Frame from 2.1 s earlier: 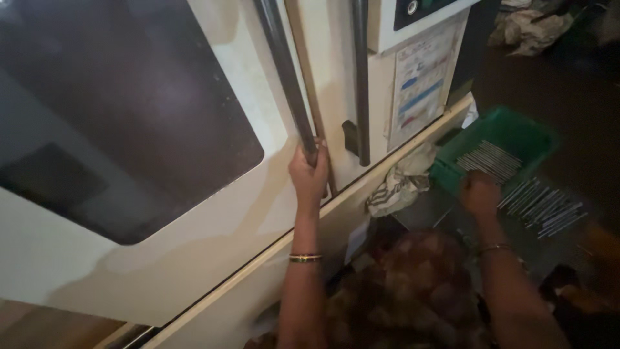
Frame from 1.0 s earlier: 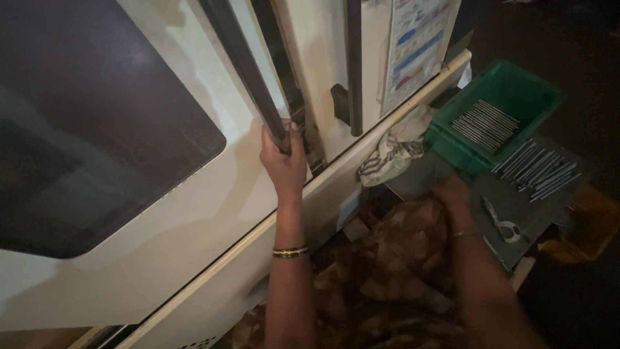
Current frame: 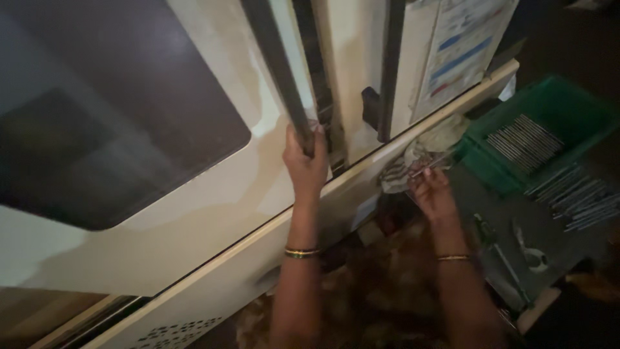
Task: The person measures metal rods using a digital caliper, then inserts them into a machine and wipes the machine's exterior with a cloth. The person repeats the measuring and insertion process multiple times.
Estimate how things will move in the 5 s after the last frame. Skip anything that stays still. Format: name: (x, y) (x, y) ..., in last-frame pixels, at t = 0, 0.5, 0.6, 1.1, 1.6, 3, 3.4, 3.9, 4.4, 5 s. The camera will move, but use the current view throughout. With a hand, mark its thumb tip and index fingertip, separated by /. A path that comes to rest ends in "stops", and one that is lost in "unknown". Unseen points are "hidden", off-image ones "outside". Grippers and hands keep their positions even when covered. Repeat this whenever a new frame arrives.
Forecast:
sliding machine door with window: (126, 97) (144, 96) (144, 97) (143, 94) (139, 94) (91, 69) (104, 60) (107, 56) (131, 59) (131, 57)
thin metal rod: (431, 165) (428, 166) (428, 165) (414, 166) (409, 174) (454, 177) (436, 180) (426, 182) (419, 179) (417, 181)
left hand: (319, 126)/(310, 123) (316, 129)/(307, 124) (316, 130)/(307, 124) (317, 126)/(307, 121) (317, 127)/(307, 121) (320, 121)/(314, 121) (334, 115)/(327, 117) (338, 114)/(331, 112) stops
right hand: (428, 173)/(425, 166) (419, 174)/(419, 169) (419, 172)/(418, 167) (408, 179)/(406, 172) (403, 185)/(435, 159) (434, 178)/(489, 171) (433, 184)/(465, 174) (410, 186)/(454, 168) (406, 185)/(445, 167) (406, 186)/(446, 166)

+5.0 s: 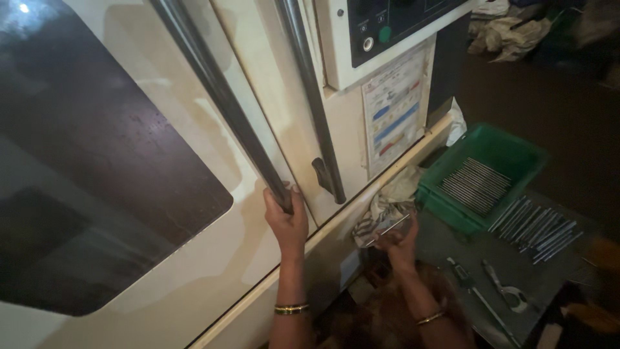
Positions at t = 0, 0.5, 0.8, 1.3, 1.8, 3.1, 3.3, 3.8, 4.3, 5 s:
sliding machine door with window: (108, 173) (104, 173) (92, 175) (77, 175) (71, 176) (77, 180) stops

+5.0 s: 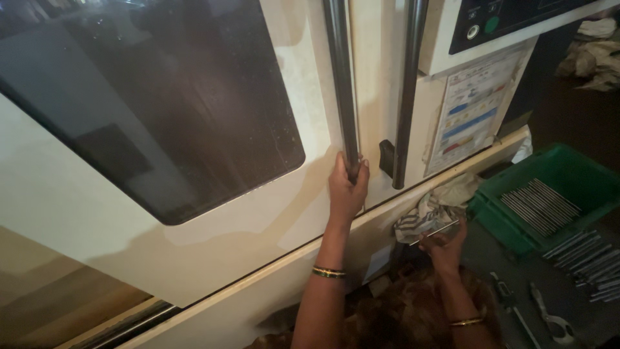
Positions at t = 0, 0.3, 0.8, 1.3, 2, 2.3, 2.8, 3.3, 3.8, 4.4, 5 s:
sliding machine door with window: (188, 107) (188, 106) (185, 105) (181, 106) (181, 113) (136, 128) (23, 174) outside outside outside outside
thin metal rod: (434, 233) (435, 233) (435, 233) (436, 236) (435, 248) (434, 233) (425, 239) (407, 244) (314, 245) (229, 112) (266, 99)
thin metal rod: hidden hidden hidden hidden hidden hidden hidden hidden (160, 119) (160, 119) (220, 126)
left hand: (365, 161)/(359, 162) (366, 161)/(360, 158) (366, 161)/(360, 161) (365, 163)/(360, 159) (364, 168)/(359, 163) (335, 167)/(333, 166) (259, 203)/(260, 206) (172, 236)/(171, 235) (110, 255)/(107, 253) (133, 244)/(130, 245) (133, 248)/(130, 249)
right hand: (422, 238)/(459, 219) (422, 239)/(458, 217) (423, 240)/(459, 217) (422, 241)/(457, 213) (427, 245)/(449, 221) (427, 234)/(459, 209) (416, 226)/(443, 205) (396, 240)/(414, 218) (310, 242)/(309, 231) (213, 112)/(216, 117) (256, 97)/(255, 106)

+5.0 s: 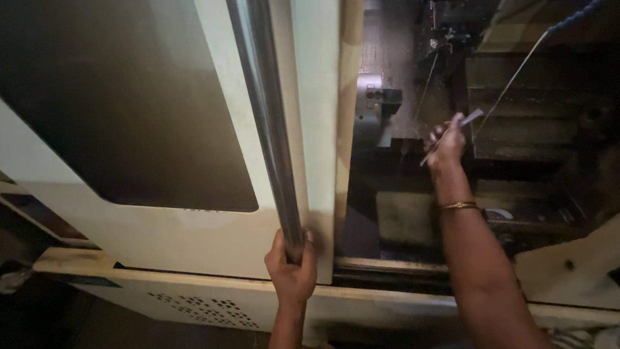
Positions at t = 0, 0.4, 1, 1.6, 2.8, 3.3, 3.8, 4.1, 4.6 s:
sliding machine door with window: (138, 107) (136, 106) (143, 109) (143, 111) (145, 101) (200, 104) (291, 115) (348, 114) (399, 122)
thin metal rod: (463, 122) (434, 125) (425, 117) (405, 114) (393, 111) hidden hidden hidden hidden
thin metal rod: (437, 144) (421, 144) (423, 142) (416, 153) (412, 147) outside outside outside outside
left hand: (308, 234)/(305, 233) (305, 232)/(303, 231) (308, 231)/(306, 229) (309, 233)/(306, 233) (310, 235)/(309, 234) (361, 241)/(357, 246) (467, 263)/(457, 253) (538, 273)/(523, 254) (604, 286)/(590, 261)
right hand: (453, 116)/(444, 125) (426, 119)/(410, 132) (427, 109)/(412, 117) (423, 111)/(429, 114) (395, 142)/(401, 112) (487, 151)/(490, 131) outside outside outside

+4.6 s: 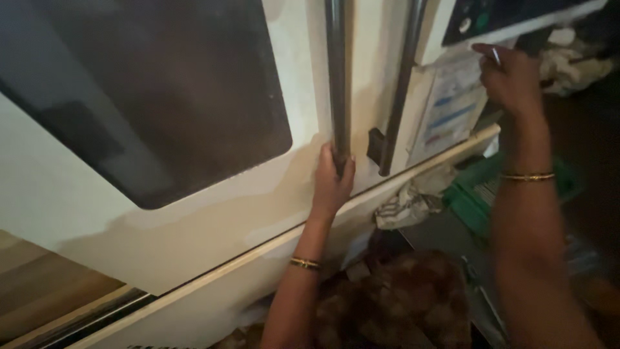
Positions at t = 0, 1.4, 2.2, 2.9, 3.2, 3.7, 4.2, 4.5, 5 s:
sliding machine door with window: (170, 92) (221, 109) stops
thin metal rod: (497, 58) (372, 235) (378, 235) (384, 247) (392, 264) (362, 234) (365, 251) (359, 251) (341, 247)
digital caliper: hidden (470, 262) (470, 262) (470, 262) (470, 262) (482, 281) (483, 274) (501, 261) (407, 241)
left hand: (353, 156)/(341, 143) (369, 234)/(368, 231) (361, 244)/(365, 243) (375, 256)/(380, 254) (392, 278)/(396, 277) (371, 244)/(369, 238) (375, 259)/(374, 255) (370, 257)/(372, 256) (351, 249)/(355, 247)
right hand: (484, 63)/(479, 48) (378, 235)/(371, 224) (396, 221)/(394, 221) (387, 234)/(387, 234) (425, 237)/(427, 235) (485, 281)/(488, 286) (476, 275)/(489, 284) (491, 259)/(494, 269) (404, 251)/(416, 234)

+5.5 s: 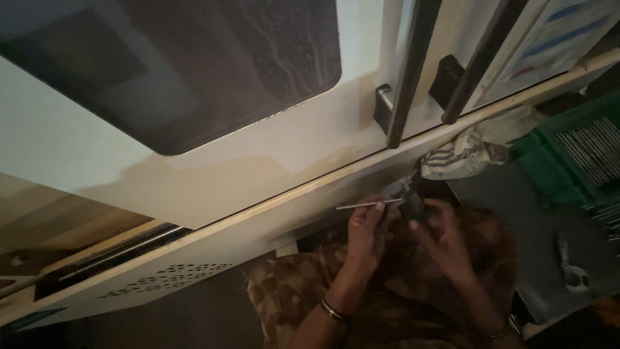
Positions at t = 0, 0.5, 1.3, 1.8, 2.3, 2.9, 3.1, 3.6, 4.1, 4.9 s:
digital caliper: (422, 219) (417, 218) (417, 223) (419, 223) (417, 223) (418, 223) (418, 224) (420, 225) (421, 224) (531, 205)
left hand: (379, 205)/(380, 199) (373, 207)/(366, 188) (371, 206)/(376, 194) (369, 208)/(376, 198) (368, 207)/(373, 203) (368, 207)/(371, 202) (368, 208)/(373, 201) (368, 207)/(373, 201) (369, 207)/(373, 202) (363, 205)/(363, 204)
right hand: (414, 224)/(426, 199) (414, 230)/(418, 214) (413, 236)/(425, 225) (416, 238)/(423, 224) (411, 236)/(423, 221) (423, 238)/(421, 226) (421, 238)/(422, 227) (416, 237)/(426, 229) (420, 240)/(422, 226) (506, 211)/(518, 212)

